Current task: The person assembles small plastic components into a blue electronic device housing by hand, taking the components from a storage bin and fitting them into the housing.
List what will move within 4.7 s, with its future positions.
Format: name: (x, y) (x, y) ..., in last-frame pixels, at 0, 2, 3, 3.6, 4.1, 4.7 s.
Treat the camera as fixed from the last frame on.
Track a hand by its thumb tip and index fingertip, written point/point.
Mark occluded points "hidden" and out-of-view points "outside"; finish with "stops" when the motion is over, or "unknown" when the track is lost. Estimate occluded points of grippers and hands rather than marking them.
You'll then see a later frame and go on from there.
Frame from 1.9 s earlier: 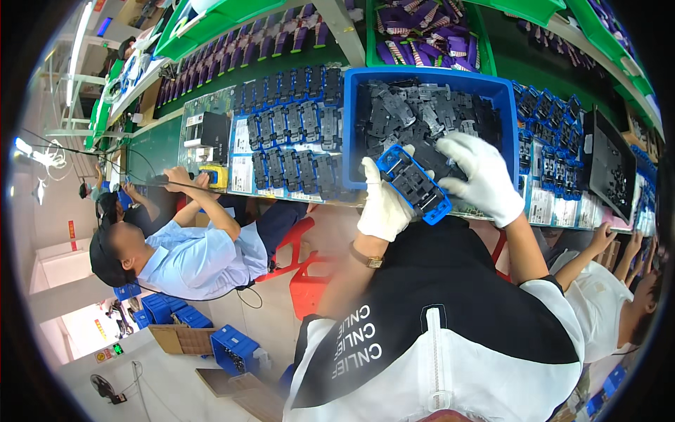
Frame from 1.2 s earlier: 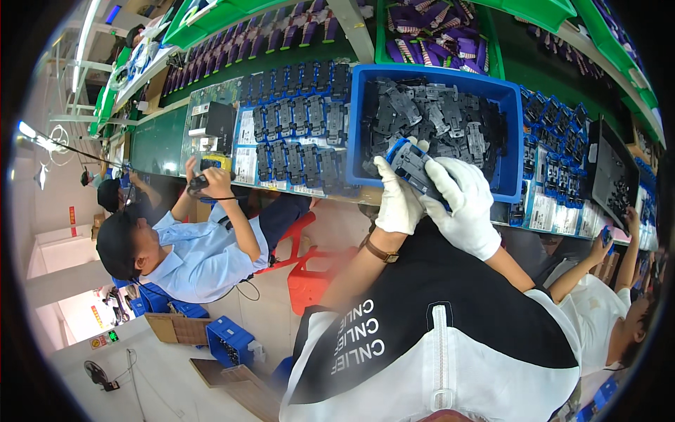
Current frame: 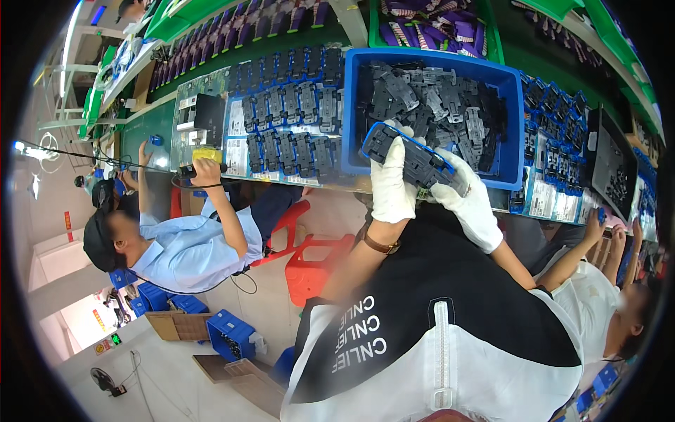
blue toy car body: (409, 154) (257, 150) stops
dark grey chassis plate: (409, 159) (257, 150) stops
blue toy car body: hidden hidden (542, 192) (419, 155) (412, 158) (418, 155)
dark grey chassis plate: hidden hidden hidden hidden (472, 120) (466, 148)
left hand: (397, 142)/(392, 127) (241, 150)/(238, 154) unknown
right hand: (435, 189)/(438, 156) (535, 221)/(534, 217) (547, 211)/(549, 201) (469, 159)/(469, 152) (472, 132)/(483, 118) (469, 158)/(473, 126)

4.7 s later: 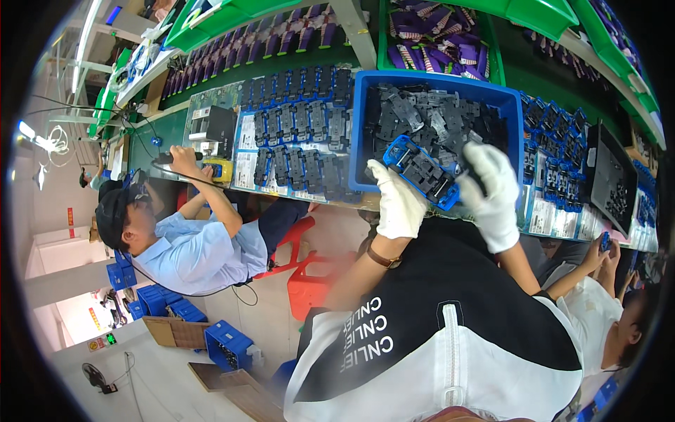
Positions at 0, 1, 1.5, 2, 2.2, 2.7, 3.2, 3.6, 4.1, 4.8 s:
blue toy car body: (422, 173) (421, 167) (421, 169) (417, 170) (415, 169) (414, 170) (411, 171) (409, 169) (396, 166) (312, 163)
dark grey chassis plate: (466, 167) (425, 170) (421, 171) (418, 173) (415, 171) (415, 171) (412, 173) (410, 171) (396, 167) (312, 163)
left hand: (366, 159)/(412, 142) (400, 168)/(425, 154) (412, 165)/(408, 146) (397, 163)/(392, 146) (395, 163)/(391, 146) (392, 160)/(392, 145) (402, 164)/(391, 147) (400, 164)/(388, 146) (390, 162)/(374, 146) (305, 163)/(304, 156)
right hand: (470, 176)/(473, 146) (435, 197)/(435, 169) (440, 196)/(449, 164) (439, 205)/(453, 160) (443, 201)/(450, 162) (438, 209)/(462, 176) (439, 196)/(444, 167) (432, 194)/(437, 164) (419, 189)/(424, 163) (392, 173)/(398, 149)

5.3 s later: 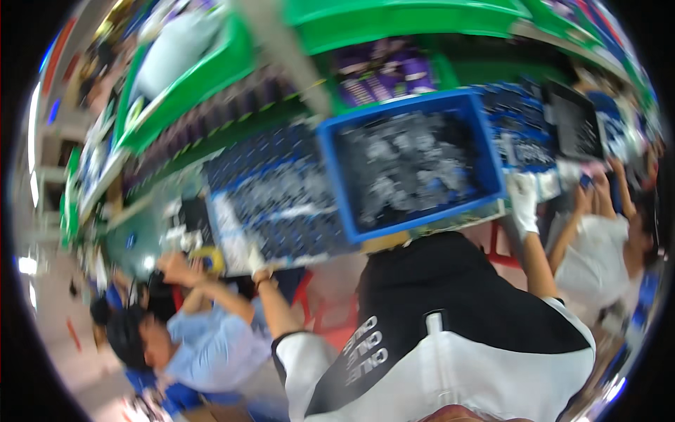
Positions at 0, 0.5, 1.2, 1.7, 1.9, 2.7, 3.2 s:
blue toy car body: hidden (517, 145) (451, 187) (395, 222) (400, 231) stops
dark grey chassis plate: hidden hidden hidden (421, 129) (437, 126) (409, 242) (402, 237)
left hand: (254, 258)/(247, 255) (243, 238)/(240, 237) (401, 186)/(424, 169) (343, 238)/(374, 203) (345, 244)/(380, 205) (373, 243)/(391, 201) (386, 218)/(379, 205)
right hand: (501, 174)/(499, 169) (519, 161)/(516, 170) (468, 191)/(470, 204) (418, 138)/(428, 126) (432, 133)/(435, 123) (421, 234)/(412, 214) (435, 228)/(426, 195)

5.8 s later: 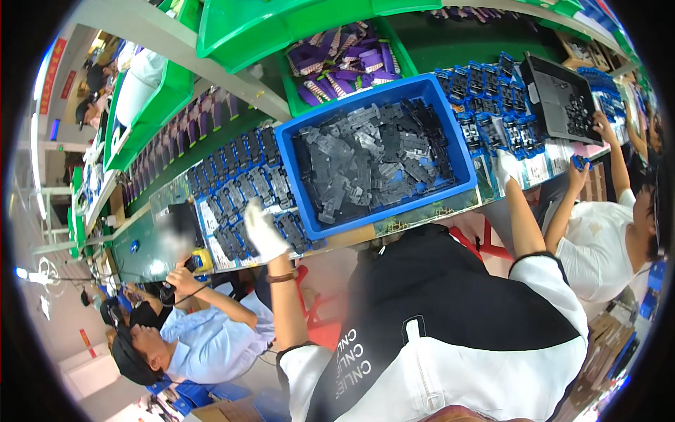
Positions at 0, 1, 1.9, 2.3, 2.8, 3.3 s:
blue toy car body: (494, 137) (352, 224) (379, 229) (375, 231) (373, 217) (367, 206)
dark grey chassis plate: hidden (414, 137) (386, 188) (381, 193) (374, 199) (366, 206)
left hand: (258, 207)/(258, 199) (300, 232)/(338, 203) (317, 225)/(366, 195) (318, 216)/(374, 196) (319, 208)/(363, 187) (325, 215)/(355, 182)
right hand: (494, 152)/(499, 158) (416, 141)/(424, 139) (400, 196)/(392, 175) (409, 203)/(380, 174) (428, 183)/(420, 153) (386, 225)/(378, 199)

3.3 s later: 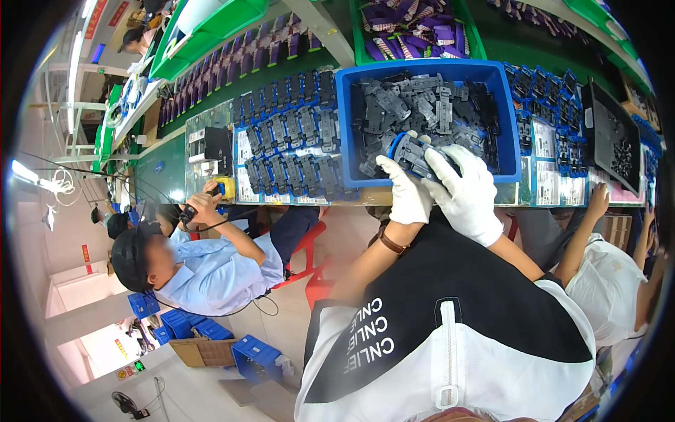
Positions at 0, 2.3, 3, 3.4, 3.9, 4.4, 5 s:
blue toy car body: (420, 160) (407, 167) (428, 179) (391, 186) (363, 197) (340, 192) (433, 172)
dark grey chassis plate: (420, 159) (403, 170) (425, 178) (388, 184) (361, 196) (337, 190) (426, 173)
left hand: (376, 158)/(412, 136) (395, 158)/(415, 156) (429, 156)/(434, 165) (391, 163)/(395, 171) (360, 175)/(364, 181) (343, 175)/(349, 178) (429, 163)/(434, 161)
right hand: (433, 185)/(435, 155) (525, 222)/(523, 210) (575, 277)/(569, 271) (613, 234)/(605, 229) (610, 225)/(606, 221) (485, 264)/(482, 262) (436, 213)/(437, 195)

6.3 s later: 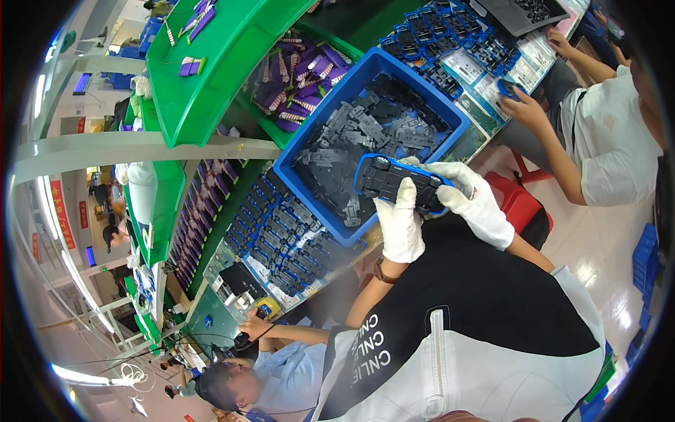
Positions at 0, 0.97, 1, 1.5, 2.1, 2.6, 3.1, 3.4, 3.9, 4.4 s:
blue toy car body: (403, 184) (412, 194) (413, 194) (409, 194) (440, 190) (433, 200) (390, 231) (396, 236) (398, 237) (377, 249)
dark grey chassis plate: (401, 187) (410, 197) (410, 197) (407, 196) (435, 192) (428, 201) (387, 229) (394, 234) (396, 236) (374, 248)
black waist bag: (535, 227) (535, 227) (535, 227) (535, 227) (535, 227) (535, 227) (533, 236) (531, 235) (528, 240) (541, 237)
left hand: (410, 182)/(398, 160) (417, 189)/(406, 170) (419, 190)/(406, 171) (417, 193)/(408, 172) (437, 186)/(431, 167) (430, 194)/(431, 180) (383, 220)/(393, 217) (393, 225)/(394, 222) (390, 226)/(396, 223) (366, 240)/(376, 235)
right hand: (444, 189)/(432, 171) (454, 201)/(443, 182) (453, 202)/(443, 182) (449, 200)/(439, 189) (462, 211)/(465, 194) (463, 217)/(456, 205) (519, 246)/(530, 253) (526, 238)/(535, 246) (532, 242)/(536, 243) (557, 247)/(554, 241)

